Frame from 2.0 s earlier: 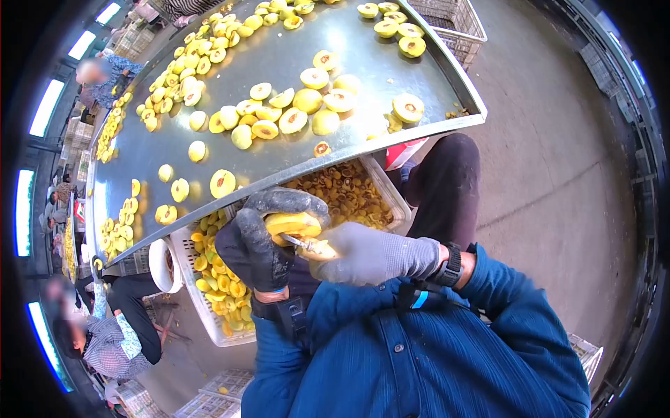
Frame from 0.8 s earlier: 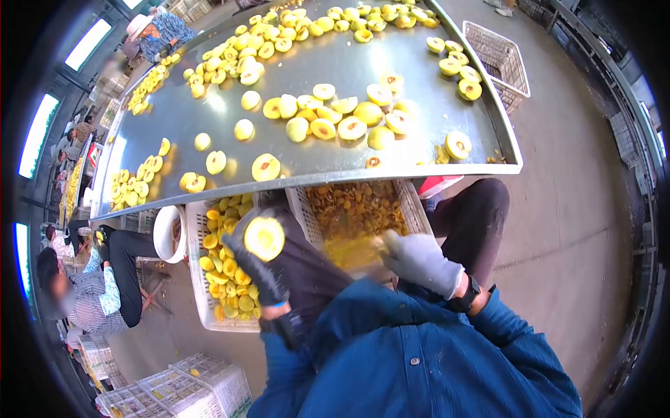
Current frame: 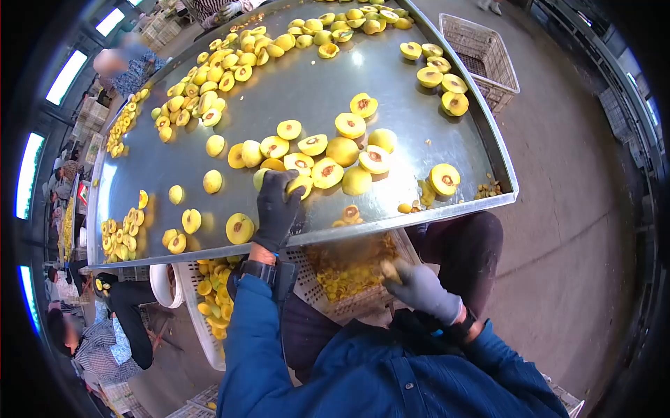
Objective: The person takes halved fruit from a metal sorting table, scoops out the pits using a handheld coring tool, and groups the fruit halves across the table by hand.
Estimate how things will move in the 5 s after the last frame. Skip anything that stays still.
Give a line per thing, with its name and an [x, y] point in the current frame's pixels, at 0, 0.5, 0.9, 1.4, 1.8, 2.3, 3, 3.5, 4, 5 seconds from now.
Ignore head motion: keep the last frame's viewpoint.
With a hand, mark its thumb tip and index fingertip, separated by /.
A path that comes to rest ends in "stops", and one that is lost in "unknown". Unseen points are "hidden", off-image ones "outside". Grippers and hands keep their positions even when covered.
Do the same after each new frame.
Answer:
handheld coring tool: [389, 271] [349, 266] [336, 298] [339, 318] [341, 315] [373, 293] [373, 283] [392, 253] [339, 307] [358, 319]
yellow peach half: [299, 186] [308, 272] [318, 307] [324, 308] [313, 304] hidden hidden hidden hidden hidden
yellow peach half: [327, 173] [327, 173] [327, 173] [327, 173] [327, 173] [327, 173] [324, 166] [360, 264] [319, 306] [341, 311]
left hand: [303, 190]/[296, 174] [304, 267]/[296, 242] [305, 299]/[304, 266] [284, 299]/[312, 272] [277, 301]/[305, 265] [224, 289]/[217, 279] [343, 163]/[341, 146] [363, 271]/[346, 241] [276, 307]/[299, 268] [294, 311]/[334, 274]
right hand: [385, 284]/[393, 273] [337, 288]/[340, 286] [355, 309]/[355, 302] [347, 342]/[348, 329] [354, 328]/[354, 315] [378, 306]/[385, 295] [383, 294]/[385, 289] [378, 264]/[365, 253] [353, 324]/[361, 312] [353, 346]/[349, 334]

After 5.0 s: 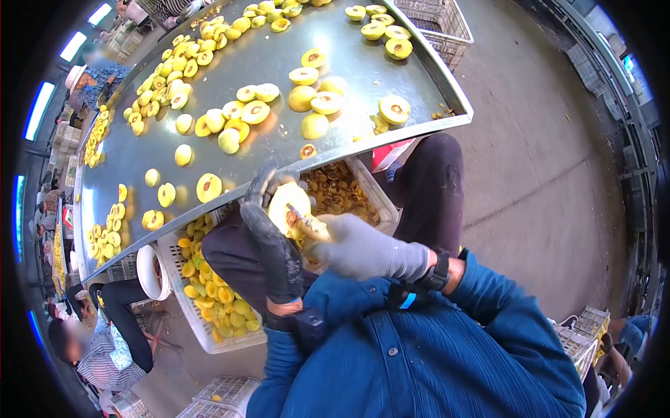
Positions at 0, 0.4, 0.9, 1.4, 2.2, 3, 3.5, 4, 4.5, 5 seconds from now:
handheld coring tool: [312, 227] [309, 257] [301, 264] [350, 234] [324, 184] [306, 201] [310, 215] [305, 237] [306, 229] [282, 252]
yellow peach half: [289, 210] [293, 250] [242, 235] hidden hidden hidden hidden hidden hidden hidden
yellow peach half: [314, 126] [314, 126] [314, 126] [314, 126] [288, 158] [288, 188] [289, 198] [288, 210] [261, 218] [254, 237]
left hand: [239, 205]/[280, 177] [252, 231]/[295, 208] [238, 230]/[233, 210] [215, 205]/[203, 198] [276, 147]/[288, 135] [249, 180]/[283, 169] [250, 184]/[286, 173] [284, 229]/[266, 203] [215, 217]/[258, 191] [211, 238]/[249, 211]
right hand: [310, 255]/[307, 249] [321, 276]/[315, 261] [308, 273]/[309, 262] [361, 246]/[362, 235] [329, 202]/[339, 188] [327, 219]/[327, 203] [317, 244]/[314, 232] [309, 267]/[313, 279] [316, 254]/[318, 236] [291, 275]/[298, 252]

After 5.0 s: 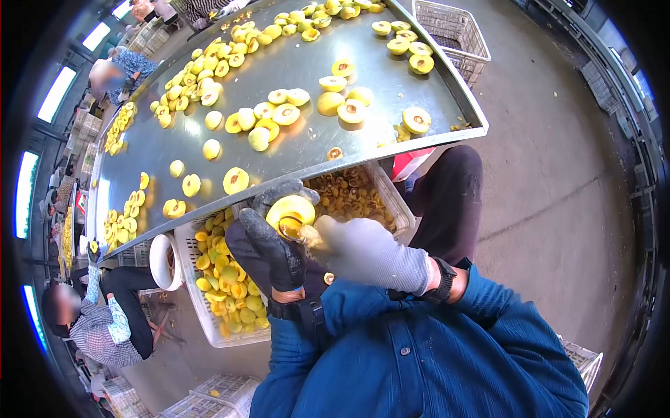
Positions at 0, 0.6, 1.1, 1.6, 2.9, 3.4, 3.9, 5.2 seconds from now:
handheld coring tool: [310, 237] [325, 247] [370, 225] [376, 226] [327, 209] [336, 218] [337, 226] [441, 105]
yellow peach half: [290, 215] [312, 225] [235, 239] hidden hidden hidden hidden hidden
yellow peach half: [352, 112] [352, 112] [352, 112] [353, 110] [307, 200] [317, 199] [321, 207] [241, 236]
left hand: [250, 211]/[286, 194] [308, 207]/[295, 182] [222, 233]/[227, 224] [350, 116]/[340, 99] [279, 185]/[266, 166] [279, 180]/[311, 166] [296, 193]/[310, 179] [201, 239]/[230, 214]
right hand: [317, 259]/[325, 239] [331, 264]/[337, 261] [378, 236]/[380, 228] [380, 236]/[386, 228] [344, 219]/[345, 210] [349, 236]/[347, 223] [338, 244]/[331, 234] [442, 125]/[436, 120]

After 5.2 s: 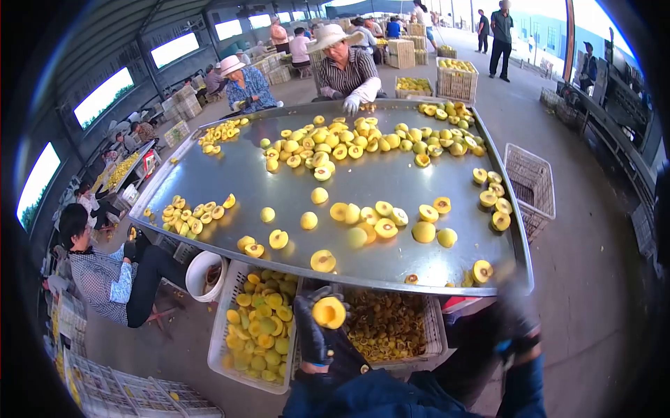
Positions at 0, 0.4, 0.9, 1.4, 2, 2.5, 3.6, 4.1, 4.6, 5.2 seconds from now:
handheld coring tool: [507, 272] [528, 235] [530, 264] [520, 274] [513, 273] [564, 244] [433, 297] [420, 311] [400, 320] [392, 324]
yellow peach half: [329, 312] [277, 344] [277, 367] hidden hidden hidden hidden hidden hidden hidden
greenish peach half: [357, 237] [357, 237] [357, 237] [357, 237] [352, 252] [360, 285] [400, 310] [382, 298] [386, 308] [384, 312]
left hand: [297, 299]/[326, 292] [251, 338]/[268, 330] [258, 362]/[266, 356] [306, 251]/[297, 238] [338, 240]/[351, 237] [358, 275]/[363, 267] [384, 304]/[405, 295] [387, 293]/[376, 271] [382, 303]/[384, 286] [366, 300]/[390, 290]
right hand: [502, 287]/[499, 281] [538, 240]/[531, 240] [522, 270]/[522, 260] [508, 280]/[511, 272] [501, 278]/[501, 274] [554, 244]/[540, 246] [413, 310]/[418, 295] [409, 318]/[417, 304] [402, 333]/[411, 327] [395, 338]/[406, 329]

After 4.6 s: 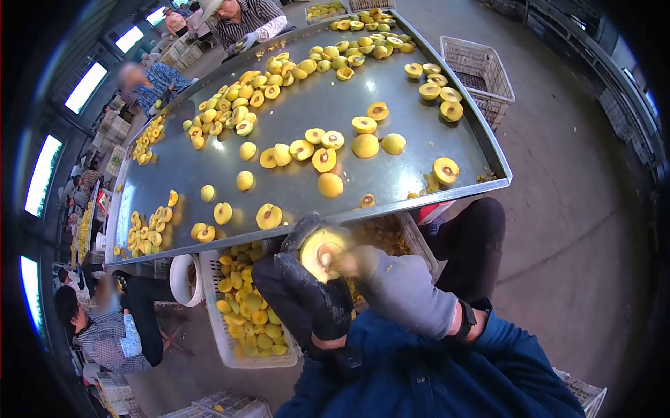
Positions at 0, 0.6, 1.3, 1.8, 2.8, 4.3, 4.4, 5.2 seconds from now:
handheld coring tool: [348, 262] [343, 269] [352, 278] [349, 281] [390, 254] [356, 248] [354, 250] [368, 280]
greenish peach half: [323, 255] [324, 260] [335, 262] [339, 263] hidden hidden hidden hidden
orange-yellow peach half: [330, 185] [330, 185] [330, 185] [330, 185] [330, 185] [343, 231] [346, 230] [360, 246]
left hand: [306, 254]/[309, 229] [284, 257]/[318, 232] [318, 245]/[333, 239] [300, 251]/[340, 245] [245, 237]/[238, 234] [311, 225]/[339, 210] [314, 225]/[341, 208] [326, 228]/[359, 226]
right hand: [357, 277]/[364, 268] [353, 284]/[362, 269] [357, 295]/[357, 282] [359, 297]/[357, 283] [395, 264]/[399, 259] [361, 269]/[359, 249] [359, 272]/[365, 256] [369, 292]/[367, 294]

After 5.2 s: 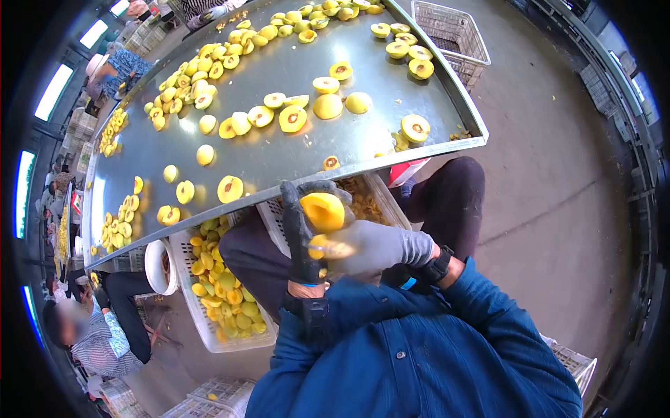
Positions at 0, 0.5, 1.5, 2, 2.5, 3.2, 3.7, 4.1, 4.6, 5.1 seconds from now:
handheld coring tool: [333, 249] [355, 233] [363, 138] [351, 181] [340, 170] [323, 206] [324, 215] [336, 235] [332, 247] [324, 239]
orange-yellow peach half: [322, 211] [214, 239] hidden hidden hidden hidden hidden hidden hidden hidden
orange-yellow peach half: [293, 119] [293, 119] [329, 135] [333, 165] [309, 195] [302, 193] [307, 195] [313, 214] [327, 223] [314, 209]
left hand: [282, 193]/[320, 189] [211, 236]/[200, 228] [321, 128]/[321, 122] [330, 177]/[327, 159] [273, 196]/[300, 172] [270, 200]/[291, 171] [277, 198]/[288, 175] [302, 200]/[300, 178] [277, 209]/[325, 200] [270, 196]/[307, 187]
right hand: [335, 262]/[333, 264] [360, 241]/[366, 233] [352, 152]/[356, 133] [339, 202]/[348, 159] [331, 196]/[331, 180] [334, 227]/[339, 215] [325, 242]/[328, 218] [338, 260]/[334, 262] [334, 262]/[332, 251] [331, 267]/[329, 262]

